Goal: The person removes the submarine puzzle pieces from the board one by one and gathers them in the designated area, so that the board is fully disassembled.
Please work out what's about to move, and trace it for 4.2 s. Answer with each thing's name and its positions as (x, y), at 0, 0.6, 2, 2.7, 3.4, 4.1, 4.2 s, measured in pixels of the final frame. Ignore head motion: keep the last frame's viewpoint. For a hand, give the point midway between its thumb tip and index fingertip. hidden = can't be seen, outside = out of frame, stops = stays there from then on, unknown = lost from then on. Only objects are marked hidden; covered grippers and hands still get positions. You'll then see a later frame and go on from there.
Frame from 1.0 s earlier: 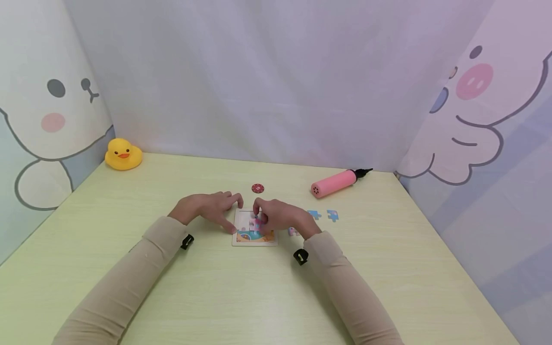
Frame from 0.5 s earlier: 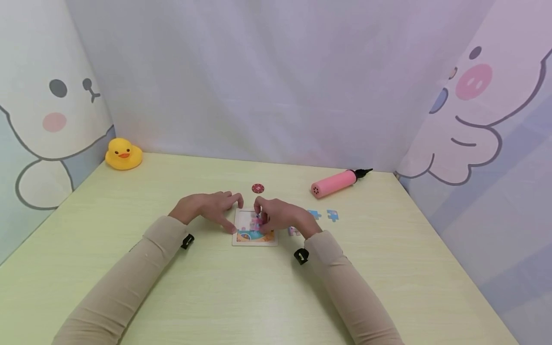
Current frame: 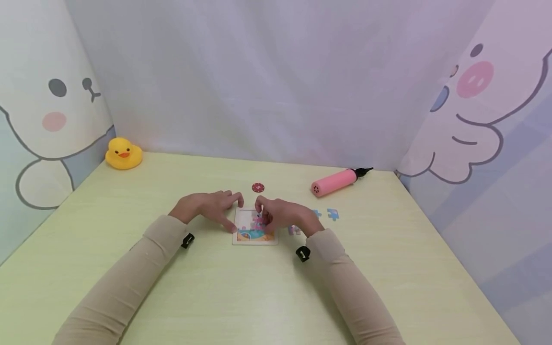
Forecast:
pink and purple puzzle piece: (257, 222) (258, 223) (304, 222) (315, 228) stops
right hand: (260, 224) (255, 219) (304, 217) (315, 222) (316, 224) (302, 219) (295, 218)

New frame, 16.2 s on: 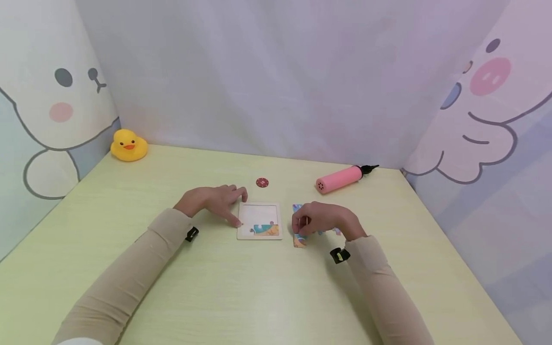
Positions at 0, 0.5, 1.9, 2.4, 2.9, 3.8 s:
right hand: (300, 237) (299, 237) (256, 233) stops

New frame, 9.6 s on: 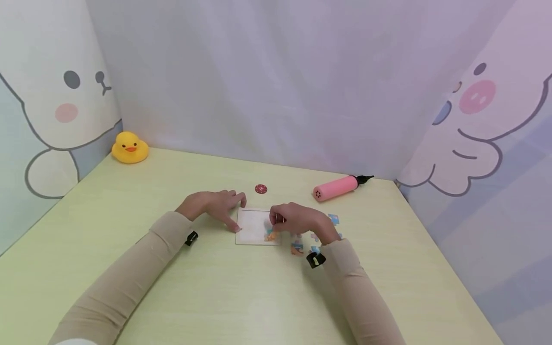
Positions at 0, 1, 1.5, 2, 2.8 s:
mostly orange corner puzzle piece: (272, 234) (302, 229) (327, 242) (337, 250) hidden
right hand: (273, 231) (307, 228) (327, 237) (336, 246) unknown

